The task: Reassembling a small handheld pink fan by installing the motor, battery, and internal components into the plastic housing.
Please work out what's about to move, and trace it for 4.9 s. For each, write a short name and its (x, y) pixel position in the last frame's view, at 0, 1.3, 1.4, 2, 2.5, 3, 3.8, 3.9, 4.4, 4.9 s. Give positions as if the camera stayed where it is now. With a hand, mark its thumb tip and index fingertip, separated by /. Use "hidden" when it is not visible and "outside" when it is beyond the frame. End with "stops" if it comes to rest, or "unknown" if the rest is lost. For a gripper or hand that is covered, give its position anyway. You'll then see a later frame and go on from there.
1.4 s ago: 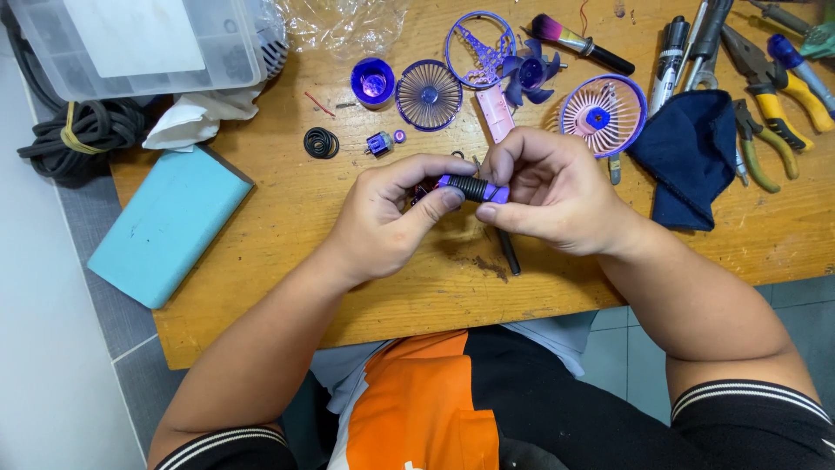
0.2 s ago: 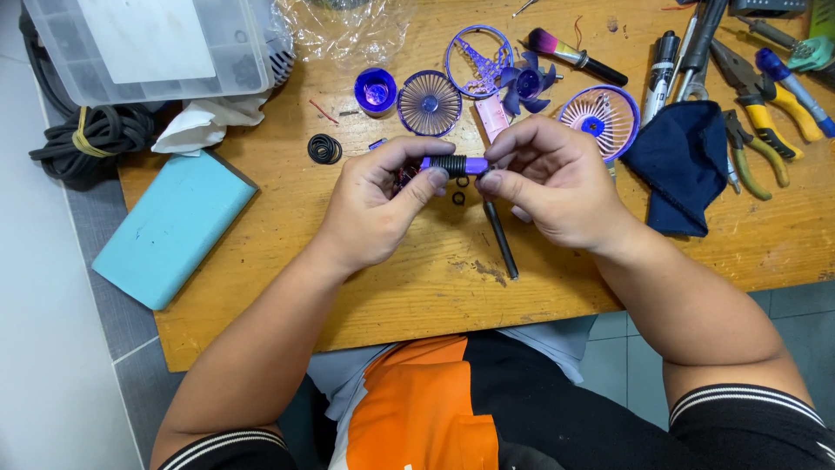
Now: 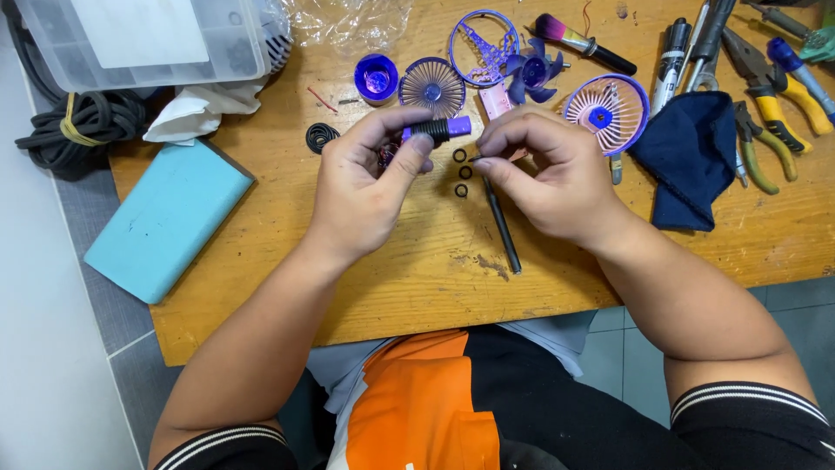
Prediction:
purple cylindrical battery with wired circuit board: (437, 129) (470, 179) (471, 183) (475, 190) (473, 175) (477, 179) (462, 157) (463, 160) (461, 154) (419, 107)
small black rubber ring: (475, 158) hidden hidden hidden hidden hidden (449, 175) stops
small black rubber ring: hidden (478, 183) (477, 188) (482, 195) (484, 178) (495, 185) (493, 160) (494, 161) (494, 156) (460, 150)
left hand: (425, 139)/(432, 108) (456, 172)/(467, 156) (457, 176)/(470, 162) (466, 174)/(479, 159) (455, 168)/(464, 150) (459, 171)/(468, 152) (440, 155)/(450, 137) (441, 157)/(450, 141) (441, 152)/(449, 135) (400, 116)/(404, 97)
right hand: (478, 156)/(485, 147) (469, 200)/(488, 175) (467, 208)/(487, 182) (468, 206)/(497, 199) (474, 191)/(497, 172) (476, 198)/(511, 179) (490, 174)/(495, 147) (485, 172)/(492, 145) (488, 167)/(491, 144) (466, 145)/(458, 139)

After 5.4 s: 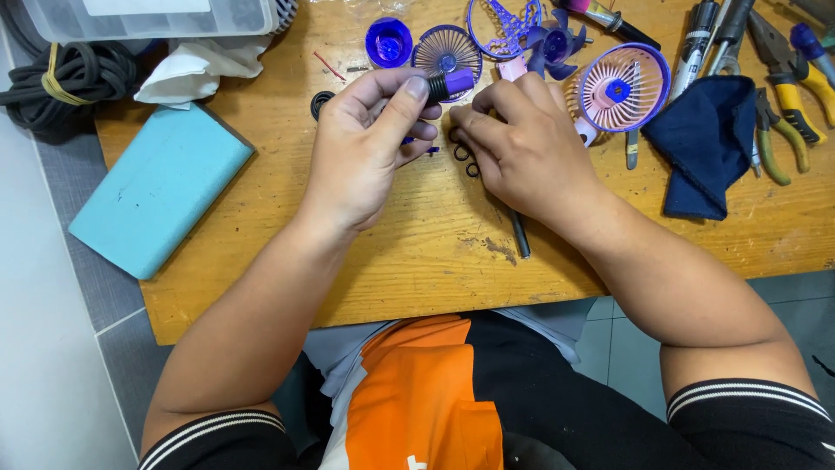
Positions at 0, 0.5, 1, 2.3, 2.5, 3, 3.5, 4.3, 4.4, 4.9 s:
purple cylindrical battery with wired circuit board: (440, 87) (477, 128) (491, 159) (492, 151) (494, 157) (491, 146) (474, 117) (446, 78) stops
small black rubber ring: hidden hidden (498, 162) (505, 153) (514, 162) (519, 150) (519, 126) (470, 111) (470, 111) (463, 110)
left hand: (420, 88)/(428, 80) (457, 129)/(464, 115) (474, 153)/(484, 141) (475, 144)/(485, 123) (478, 152)/(487, 131) (471, 140)/(481, 121) (454, 120)/(461, 97) (425, 90)/(427, 65) stops
right hand: (460, 130)/(452, 112) (482, 161)/(504, 93) (481, 181)/(507, 149) (495, 167)/(509, 139) (497, 174)/(522, 149) (508, 162)/(515, 143) (525, 130)/(529, 120) (471, 104)/(475, 98) (490, 90)/(491, 71) (503, 126)/(478, 107)

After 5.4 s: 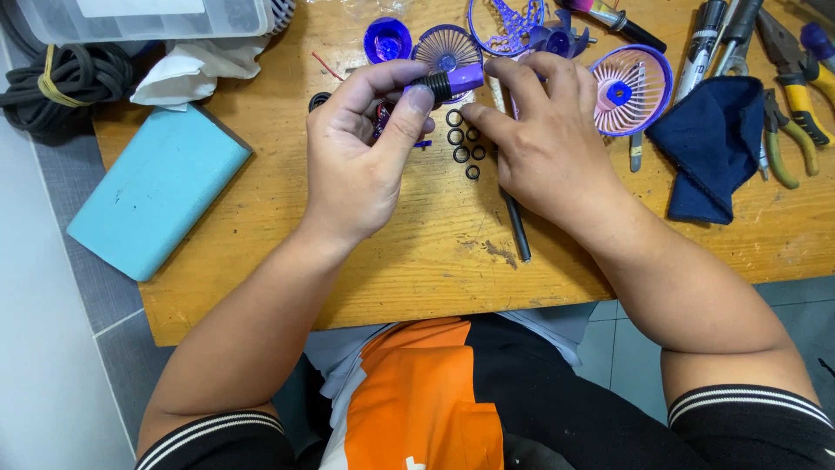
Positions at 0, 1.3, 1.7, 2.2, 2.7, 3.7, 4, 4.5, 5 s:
purple cylindrical battery with wired circuit board: (446, 85) (495, 180) (488, 154) (496, 166) (488, 149) (481, 134) (483, 131) stops
small black rubber ring: hidden (503, 183) (498, 159) (508, 171) (505, 150) (518, 136) (519, 133) (525, 133) (527, 126)
left hand: (425, 96)/(424, 71) (481, 161)/(494, 149) (470, 141)/(480, 124) (480, 160)/(492, 139) (473, 152)/(487, 132) (455, 130)/(467, 112) stops
right hand: (499, 129)/(467, 106) (477, 193)/(511, 184) (484, 168)/(507, 149) (485, 187)/(517, 160) (494, 164)/(518, 132) (499, 144)/(499, 119) (507, 138)/(507, 117) (512, 136)/(510, 114) (530, 116)/(511, 109)

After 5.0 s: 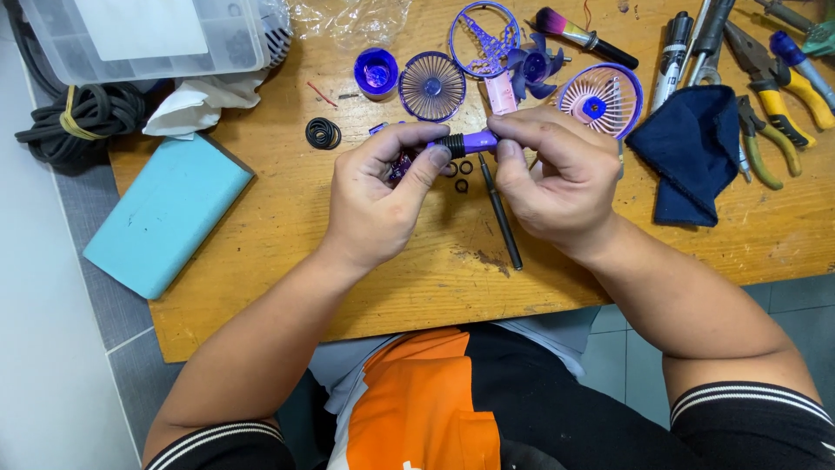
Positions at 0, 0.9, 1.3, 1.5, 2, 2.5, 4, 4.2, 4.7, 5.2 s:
purple cylindrical battery with wired circuit board: (462, 144) (428, 108) (432, 111) (463, 147) (479, 189) (474, 167) (468, 156) (466, 154) (415, 98) (419, 99)
small black rubber ring: (498, 141) (422, 148) stops
small black rubber ring: hidden hidden hidden hidden (479, 186) (475, 166) (491, 157) (493, 154) (480, 136) (426, 167)
left hand: (439, 149)/(445, 129) (403, 119)/(405, 97) (412, 122)/(411, 100) (442, 151)/(447, 132) (460, 180)/(472, 165) (453, 166)/(460, 150) (445, 156)/(452, 140) (443, 155)/(449, 139) (389, 109)/(394, 89) (391, 108)/(396, 88)
right hand: (506, 132)/(488, 126) (432, 153)/(421, 141) (485, 111)/(475, 79) (467, 173)/(484, 124) (461, 201)/(482, 184) (459, 186)/(471, 153) (479, 168)/(487, 142) (483, 166)/(491, 140) (481, 137)/(481, 127) (427, 163)/(432, 154)

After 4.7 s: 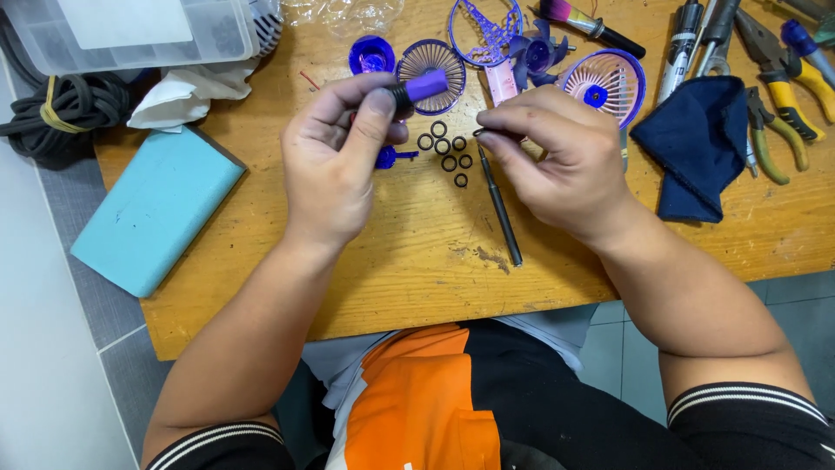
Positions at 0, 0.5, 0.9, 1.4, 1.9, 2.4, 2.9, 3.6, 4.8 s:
purple cylindrical battery with wired circuit board: (412, 91) (416, 93) (441, 108) (476, 178) (479, 180) (469, 156) (461, 143) (464, 146) (418, 96)
small black rubber ring: (480, 132) (428, 162) stops
small black rubber ring: hidden hidden hidden (469, 177) (476, 179) (475, 159) (480, 148) (488, 153) (429, 180)
left hand: (385, 102)/(390, 82) (388, 102)/(393, 81) (417, 121)/(421, 96) (457, 168)/(469, 155) (459, 170)/(470, 154) (443, 146)/(455, 130) (434, 140)/(445, 124) (436, 142)/(445, 126) (387, 103)/(396, 83)
right hand: (481, 131)/(482, 121) (425, 158)/(430, 149) (461, 130)/(465, 83) (454, 193)/(484, 171) (457, 191)/(496, 180) (468, 164)/(475, 150) (476, 152)/(485, 132) (471, 154)/(477, 133) (432, 179)/(430, 167)

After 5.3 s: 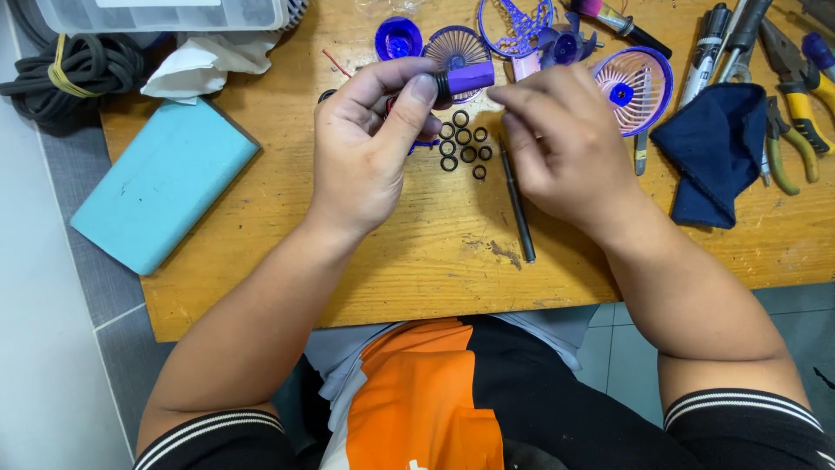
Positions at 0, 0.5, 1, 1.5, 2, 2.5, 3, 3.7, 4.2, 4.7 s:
purple cylindrical battery with wired circuit board: (457, 81) (502, 157) (509, 170) (555, 124) (548, 132) (543, 142) (543, 140) (518, 181) (505, 168) (488, 145)
small black rubber ring: hidden (495, 155) (503, 168) (555, 123) (547, 130) (544, 144) (544, 143) (521, 184) (505, 169) (515, 147)
left hand: (427, 88)/(437, 65) (479, 152)/(489, 135) (487, 168)/(497, 150) (459, 147)/(458, 125) (452, 166)/(440, 158) (430, 151)/(445, 142) (435, 163)/(439, 147) (482, 165)/(472, 81) (497, 183)/(502, 148) (474, 152)/(477, 127)
right hand: (509, 113)/(494, 92) (479, 171)/(504, 144) (485, 183)/(514, 163) (527, 129)/(577, 120) (512, 133)/(570, 130) (510, 144)/(570, 145) (510, 142)/(566, 139) (488, 191)/(541, 184) (492, 180)/(501, 158) (509, 164)/(524, 130)

